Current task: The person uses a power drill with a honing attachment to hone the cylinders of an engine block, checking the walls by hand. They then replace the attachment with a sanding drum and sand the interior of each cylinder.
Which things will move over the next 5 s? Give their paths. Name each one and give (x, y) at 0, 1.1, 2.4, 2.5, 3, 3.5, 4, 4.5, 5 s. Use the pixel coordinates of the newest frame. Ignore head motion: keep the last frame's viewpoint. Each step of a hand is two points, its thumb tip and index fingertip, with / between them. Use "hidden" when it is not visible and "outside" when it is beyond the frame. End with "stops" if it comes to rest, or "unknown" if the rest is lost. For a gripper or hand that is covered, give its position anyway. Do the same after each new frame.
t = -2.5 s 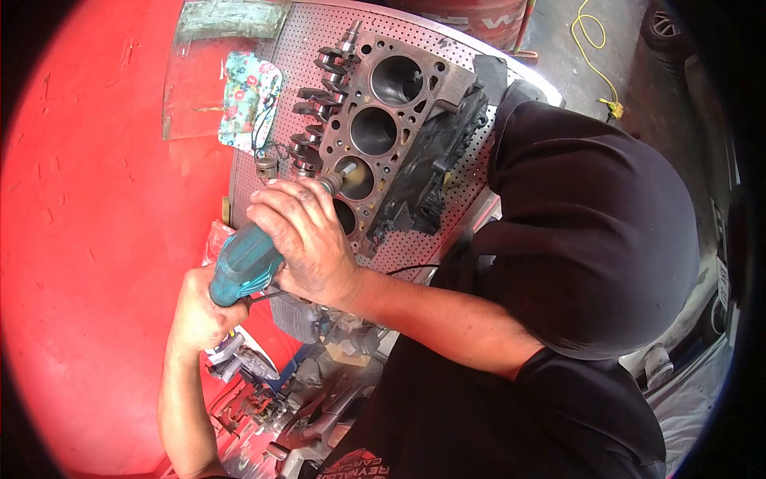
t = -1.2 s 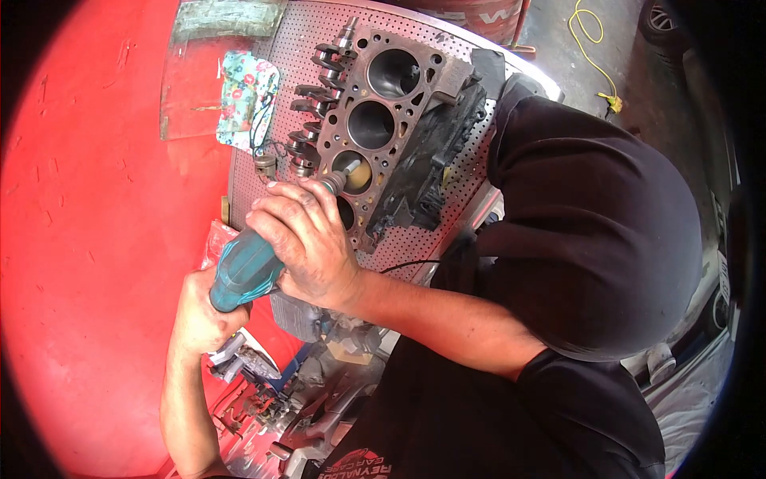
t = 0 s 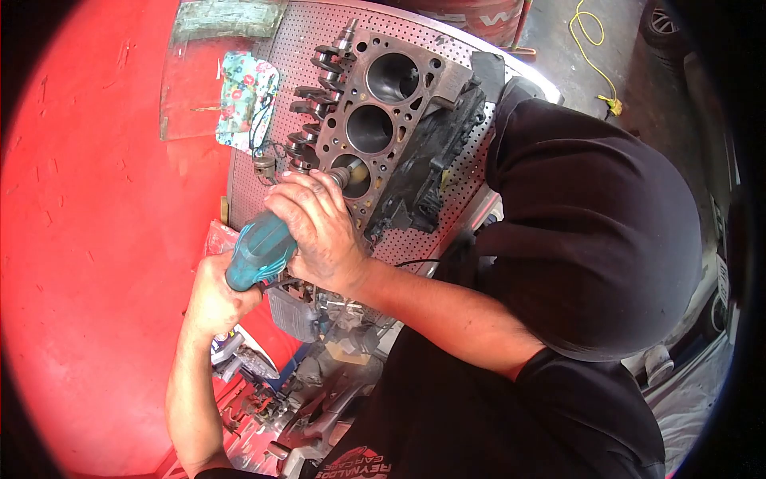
teal power drill with honing attachment: (270, 239) (301, 210) (291, 227) (285, 233) (281, 230) (274, 224) (278, 231) (278, 235) (259, 254)
left hand: (252, 290)/(255, 277) (287, 257)/(283, 251) (274, 277)/(287, 260) (268, 278)/(280, 262) (264, 279)/(270, 262) (261, 274)/(268, 258) (264, 281)/(267, 269) (268, 287)/(267, 272) (256, 307)/(258, 288)
right hand: (291, 244)/(269, 199) (316, 215)/(306, 166) (312, 234)/(289, 185) (304, 242)/(282, 189) (302, 240)/(281, 186) (296, 234)/(271, 180) (299, 245)/(274, 189) (296, 242)/(267, 193) (283, 260)/(244, 212)

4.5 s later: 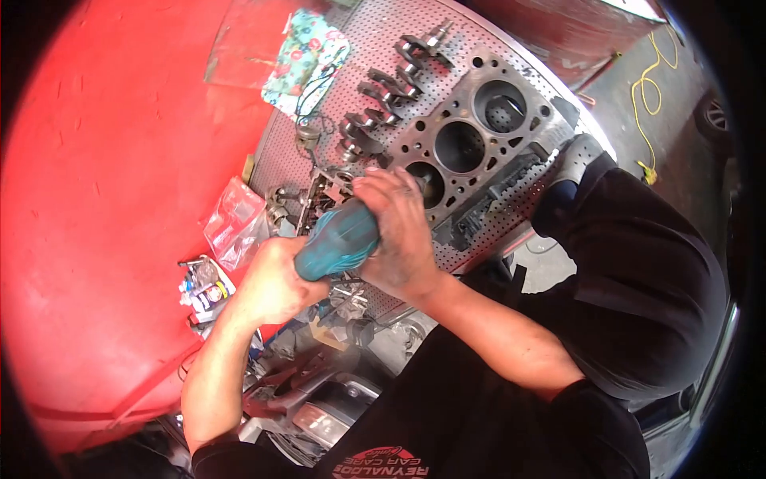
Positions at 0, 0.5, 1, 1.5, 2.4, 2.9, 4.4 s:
teal power drill with honing attachment: (346, 234) (321, 249) (315, 255) (317, 249) (323, 324) (363, 368) (394, 376)
left hand: (320, 285)/(320, 267) (303, 304)/(306, 283) (296, 310)/(299, 289) (297, 302)/(304, 285) (313, 399)/(312, 345) (323, 385)/(344, 355) (356, 397)/(375, 369)
right hand: (359, 244)/(356, 189) (344, 261)/(327, 205) (343, 260)/(321, 208) (341, 254)/(319, 200) (315, 345)/(279, 346) (339, 391)/(323, 386) (407, 172)/(370, 153)

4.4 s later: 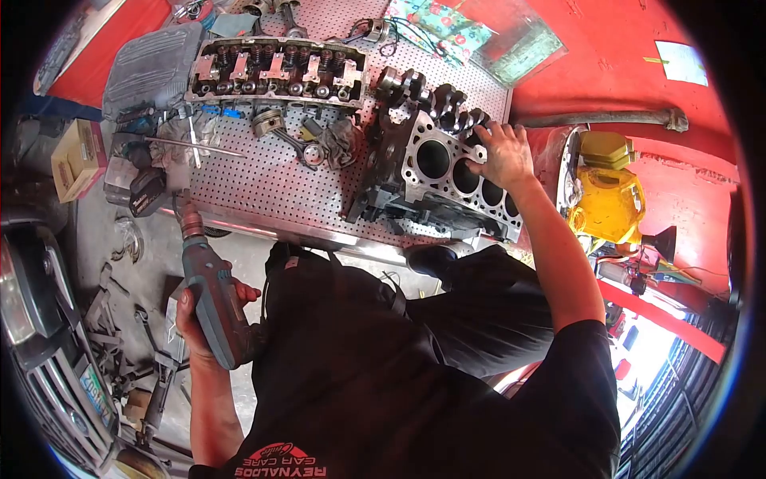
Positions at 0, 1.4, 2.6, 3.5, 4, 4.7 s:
teal power drill with honing attachment: (211, 291) (209, 288) (289, 215) (290, 199) stops
left hand: (180, 292)/(226, 262) (176, 291)/(221, 263) (300, 234)/(276, 202) (455, 156)/(479, 162) (484, 154)/(473, 170) (493, 189)/(494, 186)
right hand: (473, 165)/(479, 135) (499, 200)/(474, 179) (569, 314)/(586, 278) (588, 324)/(585, 309) (583, 327)/(579, 313) (592, 319)/(586, 309)

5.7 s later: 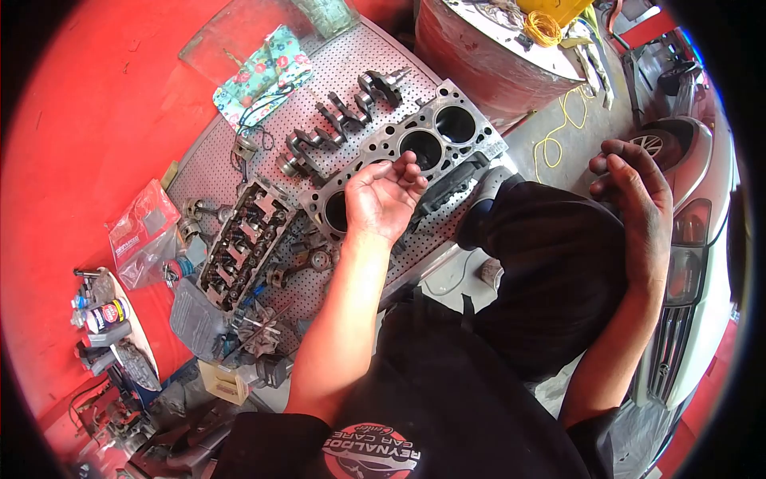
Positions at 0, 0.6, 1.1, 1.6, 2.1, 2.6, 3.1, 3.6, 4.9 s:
left hand: (382, 162)/(399, 158) (386, 167)/(396, 163) (350, 325)/(354, 306) (371, 377)/(368, 371) (388, 346)/(380, 348) (417, 342)/(390, 333) (416, 347)/(391, 334) (418, 348)/(392, 335) (409, 148)/(411, 149)
right hand: (617, 156)/(604, 146) (612, 160)/(598, 150) (421, 167)/(403, 112) (393, 156)/(371, 125) (529, 290)/(539, 287) (451, 345)/(467, 322) (456, 338)/(470, 330) (458, 340)/(468, 341) (520, 161)/(518, 144)

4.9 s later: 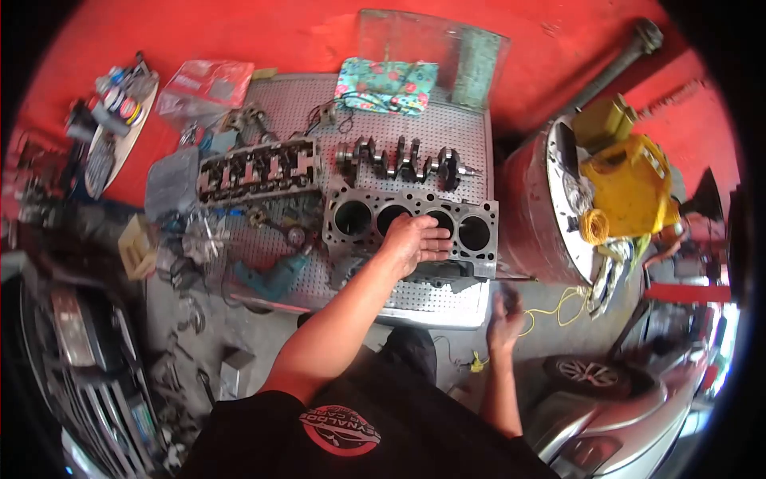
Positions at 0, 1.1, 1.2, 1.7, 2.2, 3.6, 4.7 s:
left hand: (434, 219)/(433, 222) (383, 413)/(383, 411) (368, 407)/(365, 403) (450, 426)/(449, 424) (463, 418)/(461, 415) (455, 419)/(453, 416) (473, 424)/(471, 422)
right hand: (495, 295)/(504, 284) (432, 253)/(406, 224) (433, 253)/(406, 225) (443, 231)/(404, 220) (443, 215)/(400, 220) (363, 236)/(382, 237) (443, 211)/(398, 217)

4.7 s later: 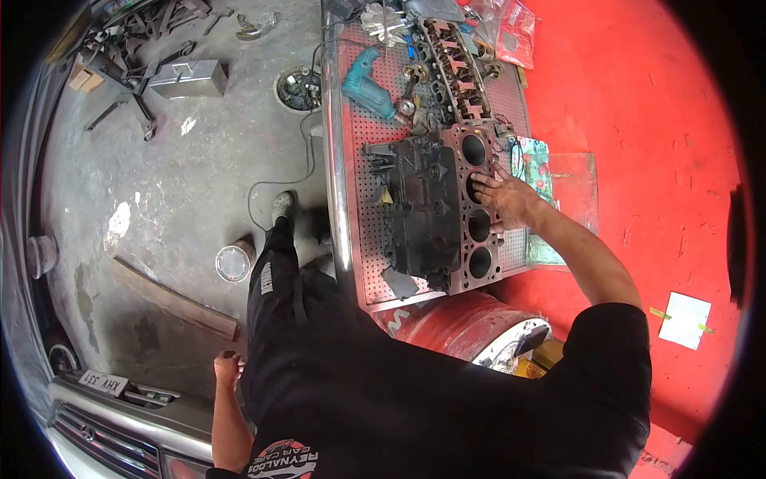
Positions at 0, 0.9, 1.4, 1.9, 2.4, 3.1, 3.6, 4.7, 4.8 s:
left hand: (238, 355)/(237, 352) (240, 350)/(239, 346) (238, 341)/(237, 335) (217, 298)/(217, 297) (227, 316)/(226, 314) (229, 314)/(231, 313) (218, 289)/(221, 290) (211, 232)/(211, 229) (207, 233)/(207, 229)
right hand: (495, 231)/(478, 193) (501, 230)/(485, 197) (507, 220)/(487, 189) (508, 223)/(488, 198) (515, 215)/(515, 201) (484, 196)/(505, 209) (500, 224)/(509, 230) (433, 250)/(377, 237) (488, 400)/(392, 350)

